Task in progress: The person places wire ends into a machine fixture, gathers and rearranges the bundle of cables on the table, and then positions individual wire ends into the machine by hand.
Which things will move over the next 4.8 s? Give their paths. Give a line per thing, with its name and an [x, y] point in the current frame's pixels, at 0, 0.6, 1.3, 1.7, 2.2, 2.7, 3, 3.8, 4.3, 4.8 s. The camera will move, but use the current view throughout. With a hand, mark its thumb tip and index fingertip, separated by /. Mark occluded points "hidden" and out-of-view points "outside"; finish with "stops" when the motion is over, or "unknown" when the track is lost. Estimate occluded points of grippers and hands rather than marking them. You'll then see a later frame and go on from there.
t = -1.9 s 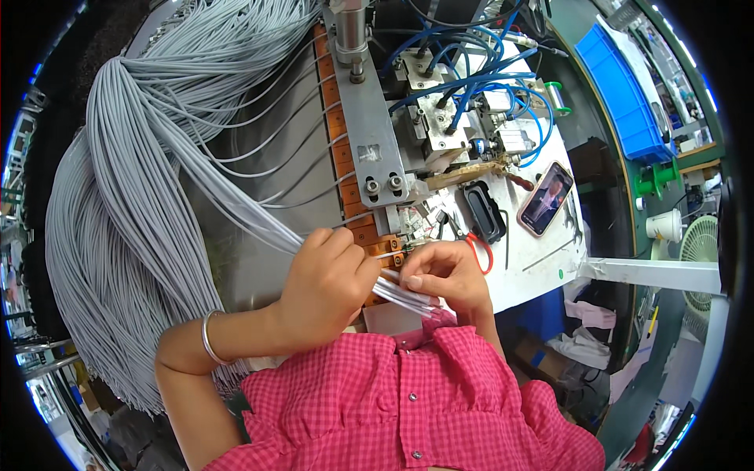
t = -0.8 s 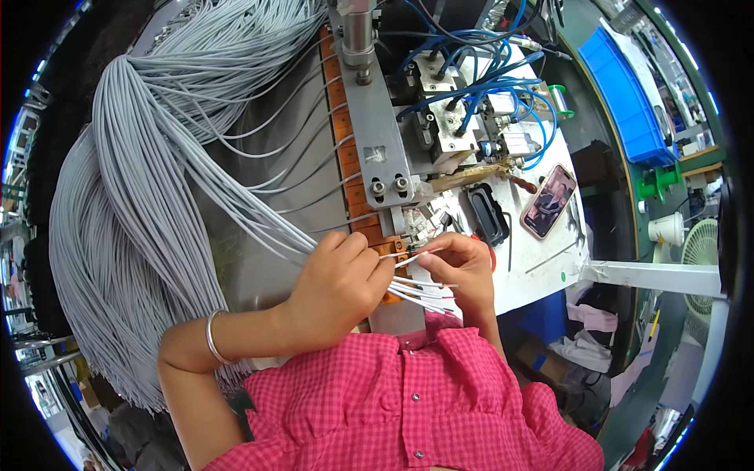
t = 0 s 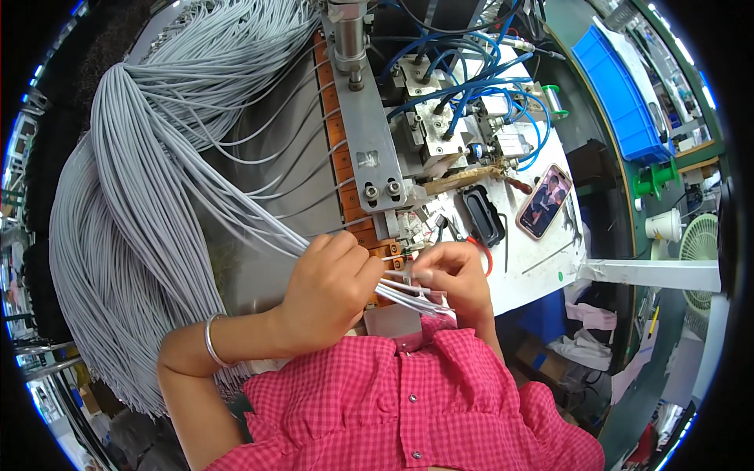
right hand: [417, 265]/[416, 260] [416, 253]/[420, 256] [419, 260]/[417, 250] [415, 266]/[413, 258] [413, 267]/[415, 266] [414, 248]/[413, 254] [415, 247]/[411, 248] [414, 263]/[414, 259] stops

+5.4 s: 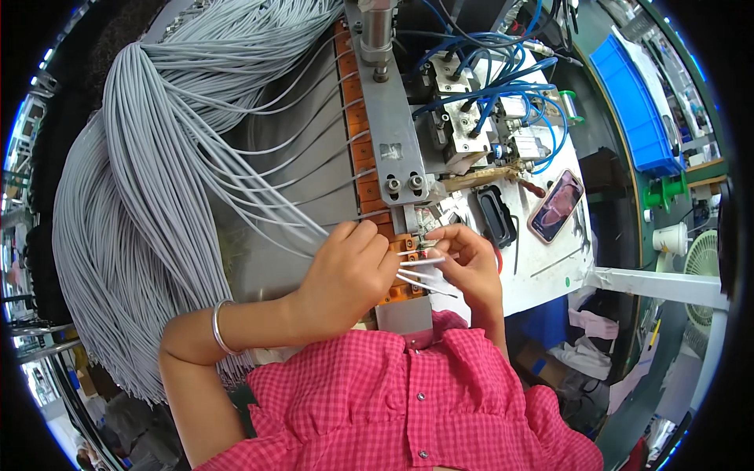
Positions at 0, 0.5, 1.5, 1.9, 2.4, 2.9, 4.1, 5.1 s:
bunch of grey cables: [266, 192] [266, 197] [269, 182] [268, 189] [267, 190] [267, 187] [266, 189] [265, 220]
right hand: [431, 251]/[429, 246] [433, 254]/[431, 249] [429, 288]/[424, 281] [429, 247]/[432, 253] [433, 245]/[429, 245] [433, 250]/[430, 241] [425, 247]/[426, 247] [433, 252]/[434, 251]

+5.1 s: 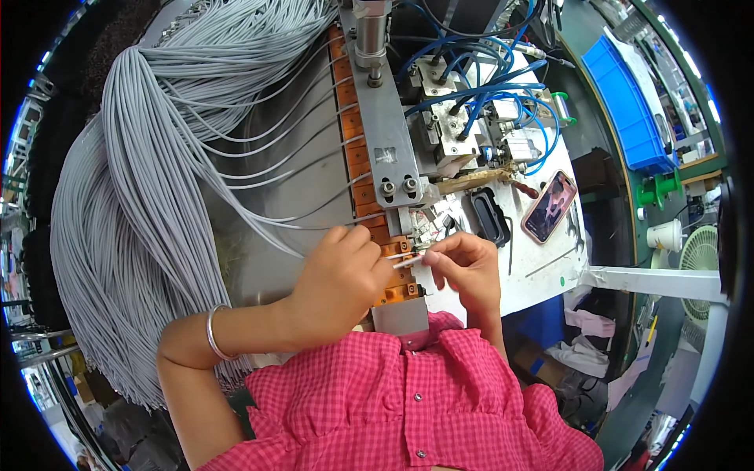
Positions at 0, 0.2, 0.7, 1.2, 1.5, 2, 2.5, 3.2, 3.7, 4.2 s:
bunch of grey cables: [262, 224] [264, 220] [261, 249] hidden hidden hidden hidden hidden hidden hidden
bunch of grey cables with connectors: hidden hidden hidden [237, 38] [273, 40] [252, 34] [251, 17] outside hidden hidden
left hand: [371, 281]/[372, 276] [371, 292]/[381, 286] [363, 280]/[369, 274] [289, 53]/[289, 40] [322, 28]/[314, 29] [302, 29]/[296, 19] [314, 11]/outside outside [152, 14]/[138, 11] [144, 101]/[117, 71]
right hand: [428, 254]/[430, 253] [427, 251]/[428, 255] [422, 248]/[425, 256] [379, 285]/[374, 271] [336, 326]/[330, 313] [328, 327]/[330, 314] [330, 327]/[332, 315] [333, 326]/[329, 318] [206, 239]/[238, 219] [141, 164]/[166, 153]

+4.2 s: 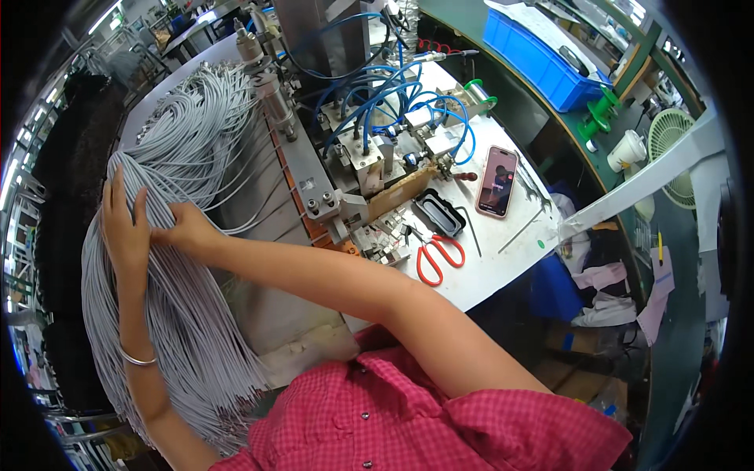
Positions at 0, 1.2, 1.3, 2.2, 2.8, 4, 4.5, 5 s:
thick bunch of grey cables: [165, 224] [242, 253] [244, 255] [224, 234] [222, 239] stops
left hand: [141, 191]/[115, 170] [120, 214]/[118, 170] [193, 211]/[202, 198] [333, 273]/[337, 251] [332, 283]/[332, 263] [335, 288]/[333, 283] [336, 291]/[333, 287] [336, 283]/[335, 273]
right hand: [147, 236]/[164, 229] [331, 321]/[329, 299] [347, 326]/[337, 303] [418, 228]/[413, 227] [378, 250]/[375, 245] [377, 246]/[380, 251] [376, 257]/[381, 259] [380, 253]/[377, 248]

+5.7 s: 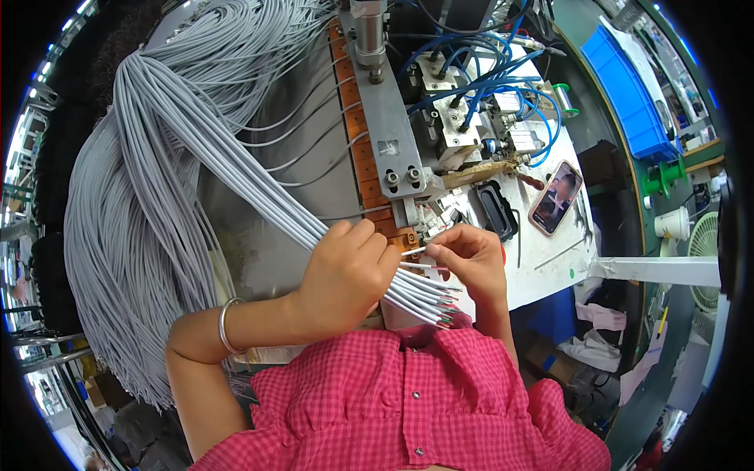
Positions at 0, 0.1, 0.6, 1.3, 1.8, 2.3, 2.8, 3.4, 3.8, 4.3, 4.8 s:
left hand: [371, 281]/[380, 268] [374, 279]/[384, 271] [377, 271]/[379, 267] [379, 270]/[384, 257] [369, 276]/[380, 258] [373, 275]/[380, 264] [381, 275]/[387, 265] [374, 275]/[388, 255] [378, 276]/[395, 247] [379, 279]/[386, 264] [383, 266]/[387, 254]
right hand: [431, 247]/[431, 245] [431, 246]/[431, 247] [426, 239]/[430, 247] [431, 242]/[430, 231] [433, 259]/[426, 254] [425, 271]/[419, 266] [431, 236]/[433, 240] [434, 256]/[431, 240] [432, 247]/[430, 240] [426, 264]/[427, 261] [425, 236]/[428, 244]

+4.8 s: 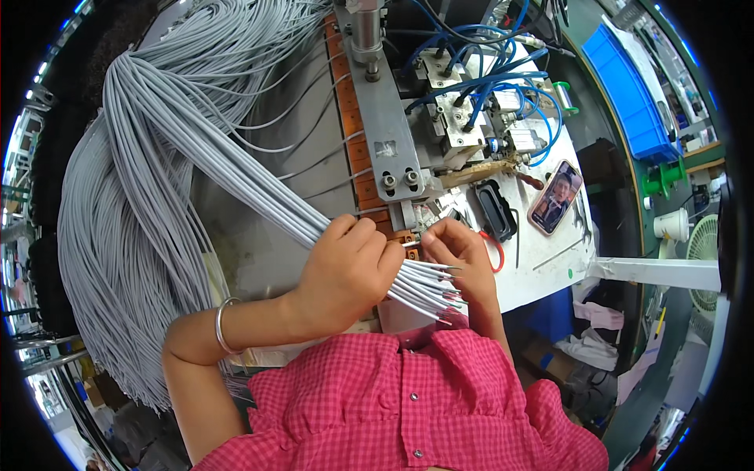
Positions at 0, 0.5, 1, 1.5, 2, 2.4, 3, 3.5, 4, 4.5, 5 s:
left hand: [380, 269]/[384, 257] [377, 273]/[376, 270] [380, 276]/[377, 272] [383, 273]/[390, 254] [374, 279]/[385, 258] [381, 280]/[387, 268] [377, 273]/[383, 260] [369, 281]/[378, 267] [377, 280]/[386, 274] [376, 268]/[378, 263] [373, 277]/[379, 268]
right hand: [422, 237]/[426, 245] [423, 241]/[425, 245] [426, 239]/[430, 244] [432, 250]/[428, 241] [426, 268]/[425, 262] [427, 244]/[431, 248] [429, 246]/[427, 238] [435, 253]/[432, 246] [430, 243]/[434, 246] [429, 250]/[428, 244] [433, 257]/[431, 250]

